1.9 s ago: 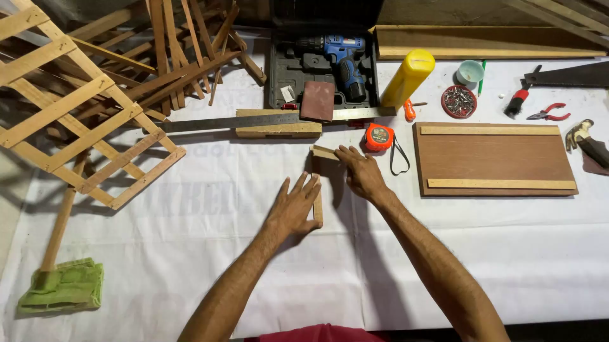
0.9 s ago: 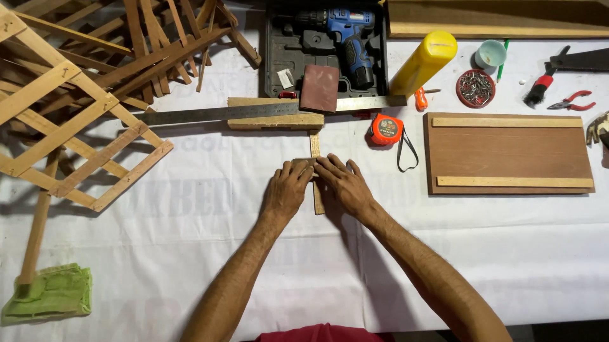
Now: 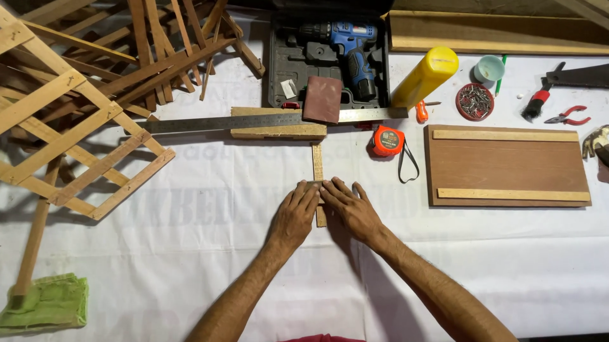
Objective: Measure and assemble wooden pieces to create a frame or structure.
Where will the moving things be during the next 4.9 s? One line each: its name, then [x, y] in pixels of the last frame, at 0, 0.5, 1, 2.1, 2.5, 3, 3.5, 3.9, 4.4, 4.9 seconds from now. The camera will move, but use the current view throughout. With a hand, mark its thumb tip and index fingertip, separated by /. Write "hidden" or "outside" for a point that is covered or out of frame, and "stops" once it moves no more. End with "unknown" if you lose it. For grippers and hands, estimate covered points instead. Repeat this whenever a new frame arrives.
short light wooden strip: [319, 185] [319, 185] [330, 186] [426, 212] [470, 185] [463, 159] [458, 169] [457, 172] [447, 175] [436, 172]
folded tan sandpaper: [319, 192] [318, 152] [355, 166] [359, 178] stops
left hand: [306, 206]/[314, 193] [306, 169]/[313, 154] [335, 198]/[309, 184] [430, 232]/[410, 220] [450, 194]/[438, 184] [438, 174]/[434, 159] [439, 169]/[436, 160] [429, 169]/[432, 167] [425, 172]/[429, 167] [426, 161]/[425, 153]
right hand: [332, 208]/[322, 188] [328, 170]/[320, 152] [376, 185]/[364, 165] [425, 208]/[414, 213] [474, 187]/[467, 183] [472, 162]/[464, 159] [464, 170]/[458, 166] [463, 172]/[460, 169] [453, 172]/[450, 175] [443, 172]/[441, 173]

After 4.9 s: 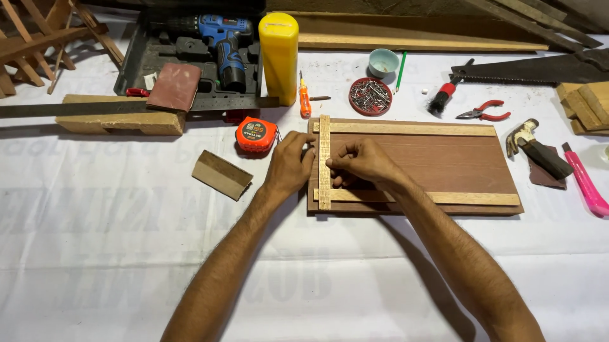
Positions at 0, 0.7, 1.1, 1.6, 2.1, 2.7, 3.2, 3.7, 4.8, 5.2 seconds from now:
left hand: [315, 150]/[313, 141] [318, 125]/[315, 118] [315, 124]/[315, 116] [312, 125]/[313, 112] [313, 124]/[315, 112] [311, 125]/[315, 113] [312, 113]/[313, 103] [365, 92]/[363, 84] [371, 93]/[368, 76] [379, 76]/[377, 64]
right hand: [332, 161]/[334, 164] [328, 163]/[332, 168] [326, 162]/[330, 165] [326, 161]/[329, 165] [327, 160]/[331, 164] [325, 160]/[337, 158] [328, 140]/[334, 150] [379, 102]/[387, 101] [387, 84]/[388, 94] [391, 75]/[388, 82]

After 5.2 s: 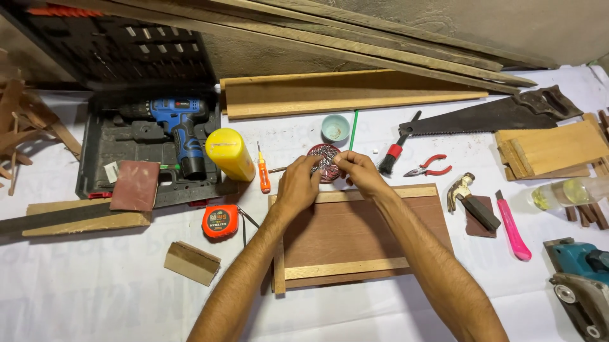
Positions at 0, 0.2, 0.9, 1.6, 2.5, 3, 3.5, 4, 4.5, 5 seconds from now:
claw hammer with black handle: [473, 203] [473, 203] [473, 203] [474, 213] [377, 204] [320, 196] [320, 200] [324, 203] [304, 205] [301, 203]
small metal nail: [334, 159] [335, 167] [447, 195] [471, 206] [312, 200] [267, 197] [277, 193] [279, 196] stops
left hand: [321, 171]/[320, 157] [332, 166]/[334, 162] [443, 192]/[446, 193] [471, 208]/[469, 202] [313, 203]/[312, 199] [266, 200]/[265, 197] [274, 194]/[274, 191] [276, 197]/[275, 194] [275, 200]/[273, 196] [273, 201]/[272, 197]
right hand: [336, 159]/[334, 164] [340, 167]/[338, 176] [474, 224]/[471, 232] [478, 224]/[488, 212] [371, 217]/[373, 223] [302, 216]/[317, 206] [312, 212]/[316, 209] [314, 212]/[319, 209] [299, 216]/[307, 214] [295, 217]/[298, 207]

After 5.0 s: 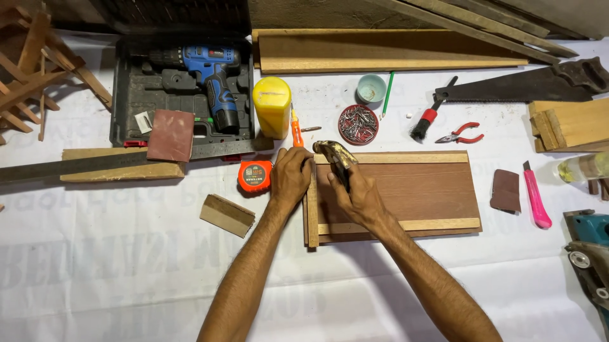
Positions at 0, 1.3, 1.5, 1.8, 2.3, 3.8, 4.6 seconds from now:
claw hammer with black handle: [339, 164] [344, 176] [347, 181] [349, 175] [347, 174] [331, 177] [394, 214]
right hand: [334, 178]/[336, 168] [342, 180]/[344, 186] [344, 184]/[346, 181] [346, 180]/[346, 173] [345, 181]/[345, 169] [330, 181]/[335, 171] [398, 206]/[402, 191]

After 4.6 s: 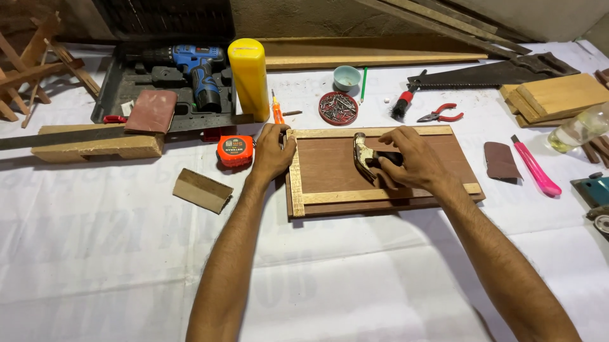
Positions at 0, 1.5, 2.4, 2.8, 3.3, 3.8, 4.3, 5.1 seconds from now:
orange tape measure: [235, 150] [235, 150] [235, 150] [235, 150] [240, 148] [293, 147] [339, 166] [322, 207]
left hand: [292, 139]/[287, 128] [299, 216]/[294, 191] [301, 213]/[295, 188] [301, 214]/[294, 188] [255, 166]/[239, 137] [307, 171]/[288, 119] [297, 128]/[298, 116] [307, 138]/[308, 132]
right hand: [382, 159]/[383, 144] [324, 212]/[319, 197] [322, 209]/[321, 195] [323, 208]/[320, 194] [312, 202]/[307, 171] [306, 170]/[321, 120] [350, 162]/[329, 149] [336, 190]/[320, 202]

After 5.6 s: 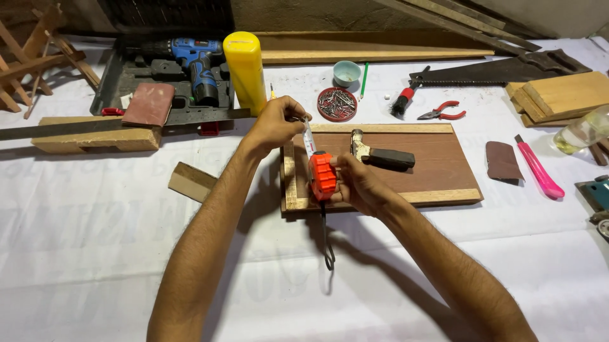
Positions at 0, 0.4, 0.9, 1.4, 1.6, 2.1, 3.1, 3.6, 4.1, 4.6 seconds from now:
orange tape measure: [323, 176] [275, 135] [188, 137] [227, 148] [228, 151] [222, 143] stops
left hand: [304, 128]/[304, 117] [250, 112]/[257, 118] [175, 127]/[170, 131] [219, 134]/[205, 128] [214, 114]/[218, 132] [291, 128]/[281, 134] [311, 112]/[312, 98] [310, 105]/[313, 94] stops
right hand: [333, 160]/[314, 170] [272, 130]/[282, 113] [175, 164]/[191, 127] [221, 170]/[230, 140] [248, 159]/[257, 137] [335, 145]/[343, 133] [330, 113]/[335, 112] [330, 114]/[340, 114] [337, 106]/[340, 109] [337, 103]/[340, 108]

